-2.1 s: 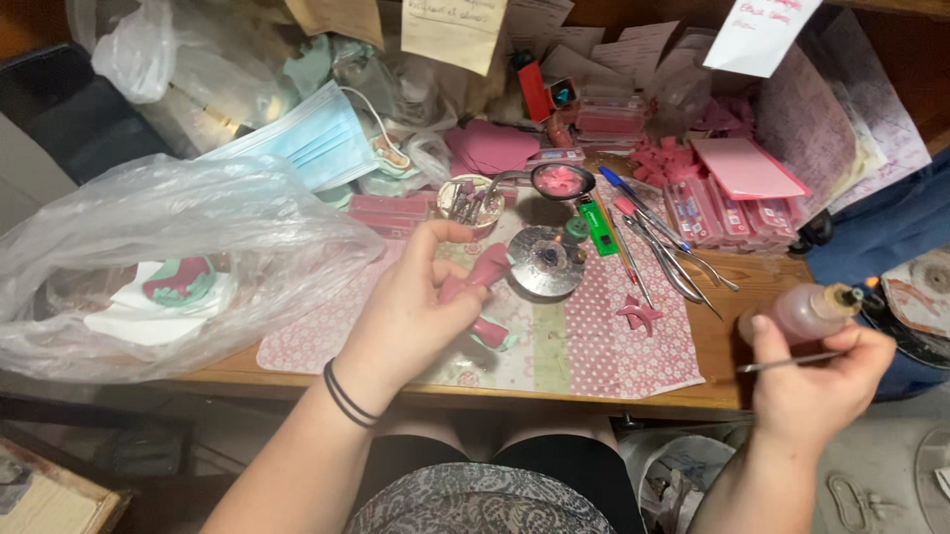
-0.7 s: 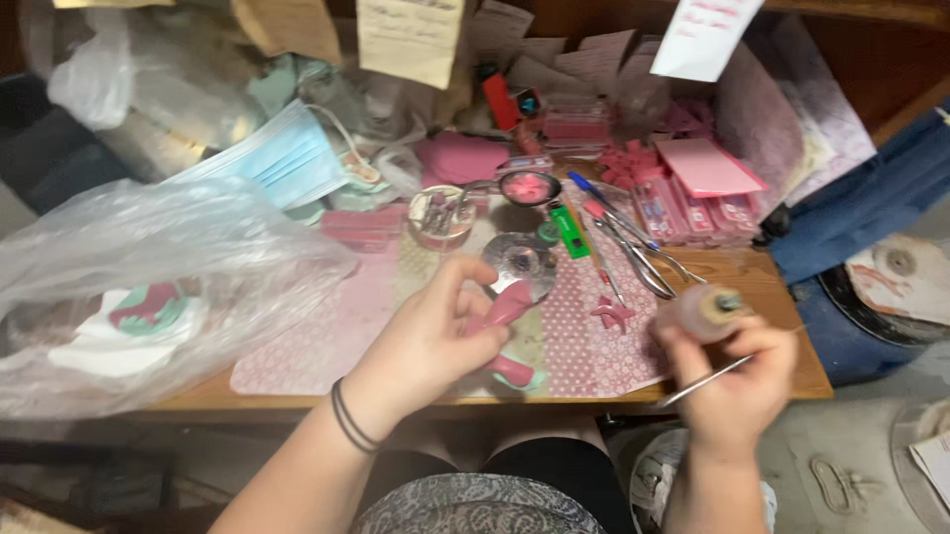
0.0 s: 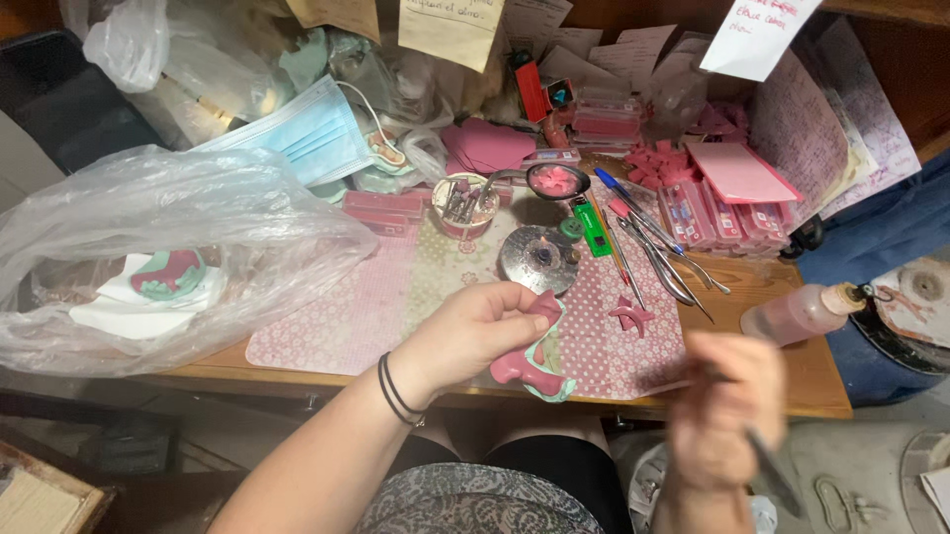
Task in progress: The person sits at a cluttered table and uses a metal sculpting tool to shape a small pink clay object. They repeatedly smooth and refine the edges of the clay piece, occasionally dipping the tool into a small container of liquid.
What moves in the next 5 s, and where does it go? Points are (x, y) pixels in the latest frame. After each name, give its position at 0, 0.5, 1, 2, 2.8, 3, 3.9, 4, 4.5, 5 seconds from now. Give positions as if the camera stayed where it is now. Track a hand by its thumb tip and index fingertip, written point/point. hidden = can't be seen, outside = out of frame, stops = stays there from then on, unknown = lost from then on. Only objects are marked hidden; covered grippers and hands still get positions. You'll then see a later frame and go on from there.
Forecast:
pink wax on green dental mold: (534, 356) (527, 360) (530, 364) (551, 367) (552, 357) (553, 357) (546, 347) (547, 347) (545, 356) (542, 367)
metal sculpting tool: (754, 442) (616, 408) (610, 399) (648, 413) (625, 400) (627, 401) (620, 390) (616, 392) (639, 391) (650, 377)
left hand: (546, 324)/(544, 327) (542, 326)/(533, 337) (543, 330)/(533, 339) (564, 332)/(570, 334) (556, 322)/(561, 323) (557, 322)/(562, 321) (554, 338)/(534, 342) (556, 339)/(530, 341) (551, 355)/(520, 349) (543, 368)/(522, 359)
right hand: (743, 396)/(697, 341) (566, 368)/(576, 369) (561, 367)/(585, 372) (616, 385)/(638, 387) (596, 368)/(616, 376) (599, 364)/(617, 375) (575, 342)/(614, 364) (573, 342)/(613, 366) (578, 356)/(628, 347) (586, 365)/(627, 347)

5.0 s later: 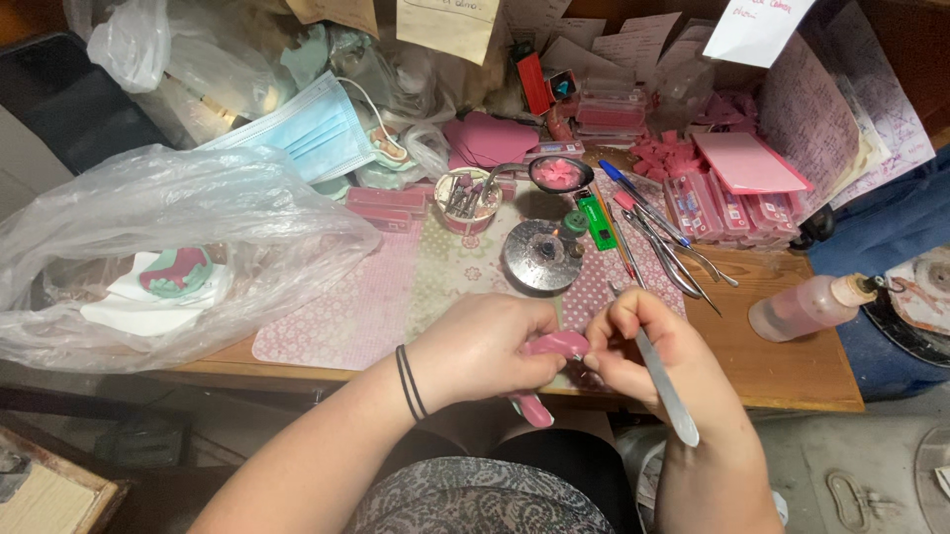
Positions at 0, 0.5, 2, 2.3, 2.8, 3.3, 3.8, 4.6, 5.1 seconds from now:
pink wax on green dental mold: (546, 360) (569, 322) (551, 284) (554, 283) (545, 281) (545, 310) (539, 311) (530, 314) (528, 315)
metal sculpting tool: (656, 371) (628, 373) (606, 397) (603, 398) (684, 389) (808, 356) (855, 431) (626, 388) (619, 379)
plastic torch bottle with pink liquid: (809, 306) (809, 306) (592, 333) (581, 333) (660, 333) (804, 310) (794, 305) stops
left hand: (547, 362)/(526, 353) (553, 334)/(564, 288) (536, 307)/(526, 274) (543, 304)/(526, 273) (540, 294)/(529, 273) (548, 326)/(553, 303) (557, 329)/(529, 308) (551, 334)/(535, 300) (551, 337)/(535, 304)
right hand: (591, 359)/(632, 340) (587, 333)/(632, 343) (558, 359)/(631, 365) (551, 360)/(624, 368) (626, 359)/(695, 358) (772, 317)/(839, 336) (885, 437)/(871, 365) (568, 352)/(588, 360) (570, 352)/(588, 359)

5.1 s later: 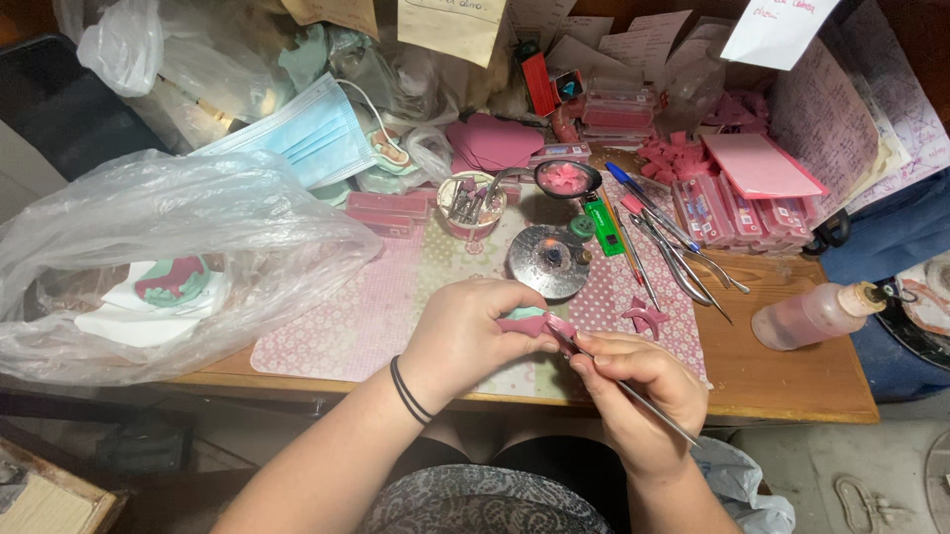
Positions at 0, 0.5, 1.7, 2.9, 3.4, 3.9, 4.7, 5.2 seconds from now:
metal sculpting tool: (629, 392) (625, 383) (594, 415) (703, 381) (643, 380) (642, 376) (648, 385) (647, 403)
left hand: (558, 346)/(541, 312) (554, 344)/(537, 311) (551, 326)/(538, 296) (549, 351)/(549, 321) (548, 368)/(553, 338) stops
right hand: (578, 362)/(597, 371) (580, 362)/(603, 373) (567, 375)/(579, 385) (654, 357)/(664, 363) (597, 376)/(624, 373) (604, 375)/(629, 373) (599, 376)/(629, 380) (601, 384)/(626, 389)

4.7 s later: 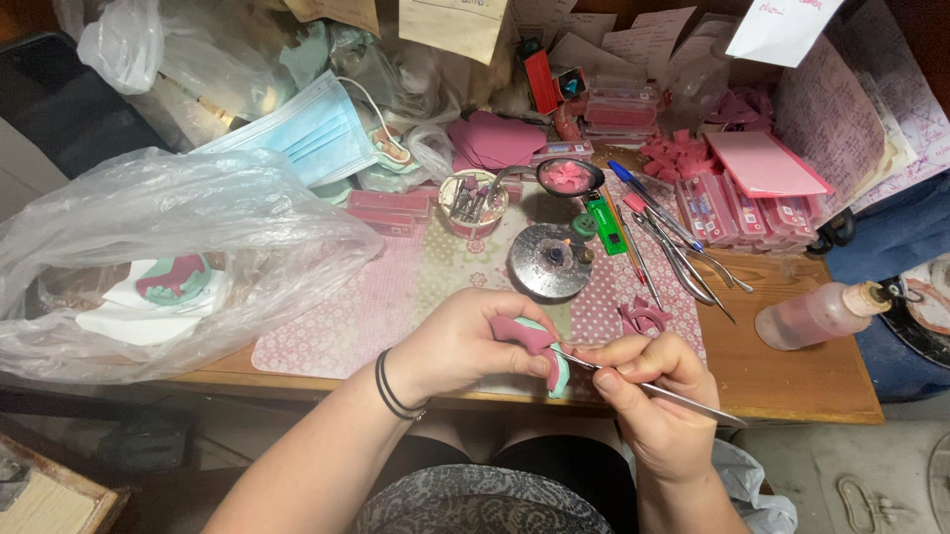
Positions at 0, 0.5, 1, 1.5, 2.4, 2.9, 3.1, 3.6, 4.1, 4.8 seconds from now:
pink wax on green dental mold: (534, 341) (537, 341) (492, 285) (489, 295) (539, 310) (530, 310) (537, 304) (543, 309) (527, 299) (530, 288)
metal sculpting tool: (650, 387) (650, 405) (623, 464) (597, 407) (759, 452) (607, 355) (617, 349) (753, 427) (824, 374) (633, 377)
plastic torch bottle with pink liquid: (818, 314) (818, 314) (818, 314) (818, 314) (818, 314) (818, 314) (818, 314) (818, 314) (819, 322) (591, 332)
small bunch of pink wax trimmings: (641, 316) (641, 316) (641, 316) (654, 326) (673, 326) stops
left hand: (547, 367)/(552, 339) (554, 365)/(555, 341) (517, 291)/(488, 290) (515, 303)/(487, 303) (548, 326)/(550, 293) (531, 320)/(547, 287) (539, 318)/(540, 256) (555, 314)/(572, 293) (538, 297)/(536, 277) (508, 314)/(531, 237)
right hand: (601, 378)/(631, 382) (604, 386)/(629, 391) (581, 412)/(565, 380) (544, 429)/(594, 350) (715, 415)/(734, 424) (543, 340)/(594, 330) (557, 330)/(608, 323) (728, 349)/(769, 387) (780, 326)/(858, 349) (566, 361)/(632, 359)

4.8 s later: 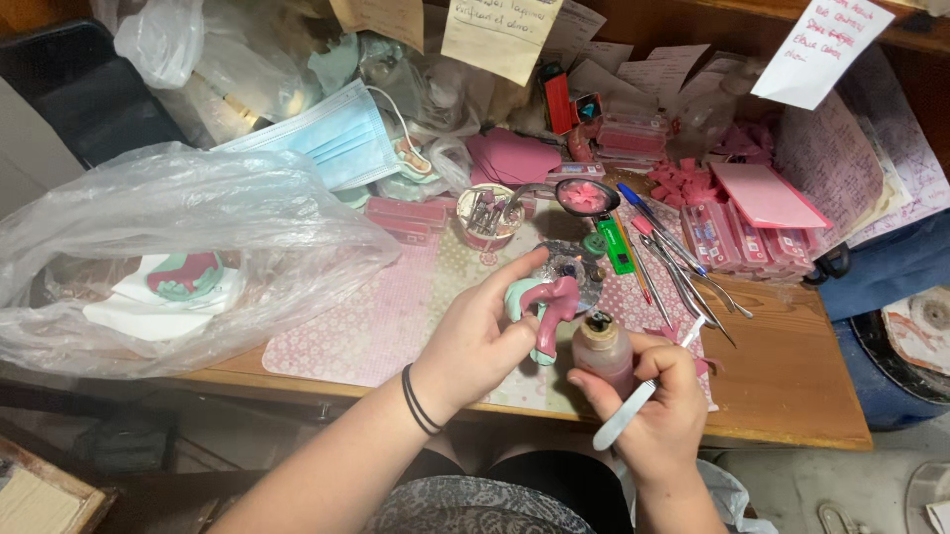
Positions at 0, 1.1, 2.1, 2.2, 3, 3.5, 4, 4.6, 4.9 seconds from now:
pink wax on green dental mold: (545, 306) (532, 316) (542, 332) (541, 334) (544, 334) (542, 343) (539, 351) (542, 348) (539, 342)
metal sculpting tool: (641, 398) (736, 406) (691, 412) (663, 396) (607, 413) (631, 420) (652, 410) (658, 406) (644, 407)
plastic torch bottle with pink liquid: (601, 352) (698, 353) (815, 340) stops
left hand: (523, 330)/(547, 255) (550, 323)/(543, 293) (572, 333)/(566, 335) (567, 333)/(565, 331) (538, 333)/(555, 314) (532, 349)/(560, 325) (567, 346)/(565, 341) (567, 351)/(568, 335) (568, 340)/(569, 331)
right hand: (575, 379)/(641, 380) (665, 375)/(740, 383) (643, 373)/(645, 347) (605, 370)/(602, 352) (563, 373)/(579, 373) (582, 382)/(587, 380) (596, 385)/(609, 388) (605, 385)/(625, 385) (602, 381)/(623, 386)

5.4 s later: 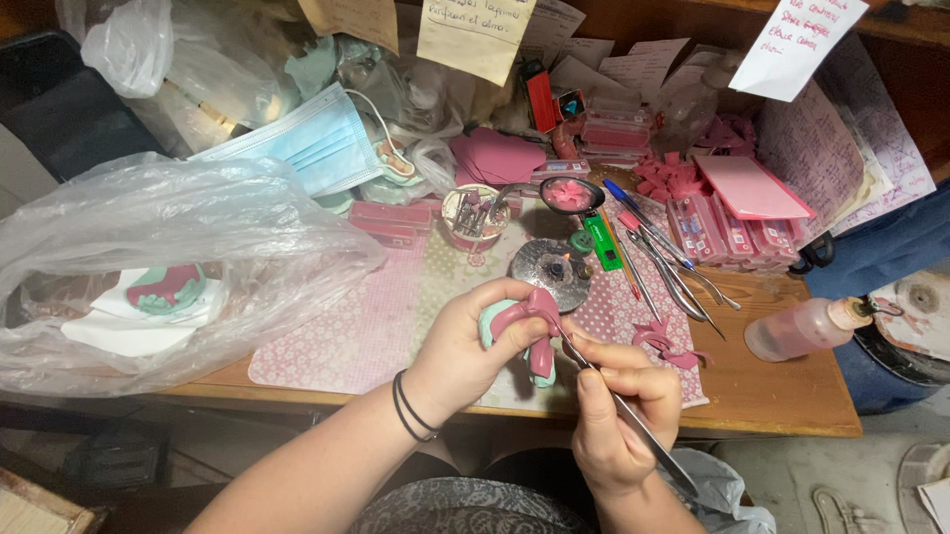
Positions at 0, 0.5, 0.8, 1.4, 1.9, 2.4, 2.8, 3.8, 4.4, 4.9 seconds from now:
pink wax on green dental mold: (522, 326) (524, 314) (521, 311) (515, 310) (518, 314) (536, 353) (535, 351) (501, 318) (313, 353) (530, 350)
metal sculpting tool: (623, 408) (611, 413) (609, 404) (602, 402) (618, 406) (621, 390) (622, 396) (763, 438) (759, 380) (815, 380)
left hand: (547, 324)/(547, 314) (535, 310)/(530, 287) (531, 308)/(526, 289) (524, 306)/(519, 286) (528, 308)/(522, 287) (555, 357)/(547, 329) (539, 353)/(543, 328) (522, 309)/(504, 293) (336, 339)/(310, 301) (553, 347)/(540, 297)
right hand: (590, 380)/(609, 384) (584, 381)/(601, 382) (579, 373)/(596, 379) (570, 365)/(580, 373) (573, 367)/(583, 372) (567, 359)/(610, 358) (564, 354)/(617, 368) (695, 391)/(757, 411) (740, 351)/(762, 367) (775, 339)/(843, 353)

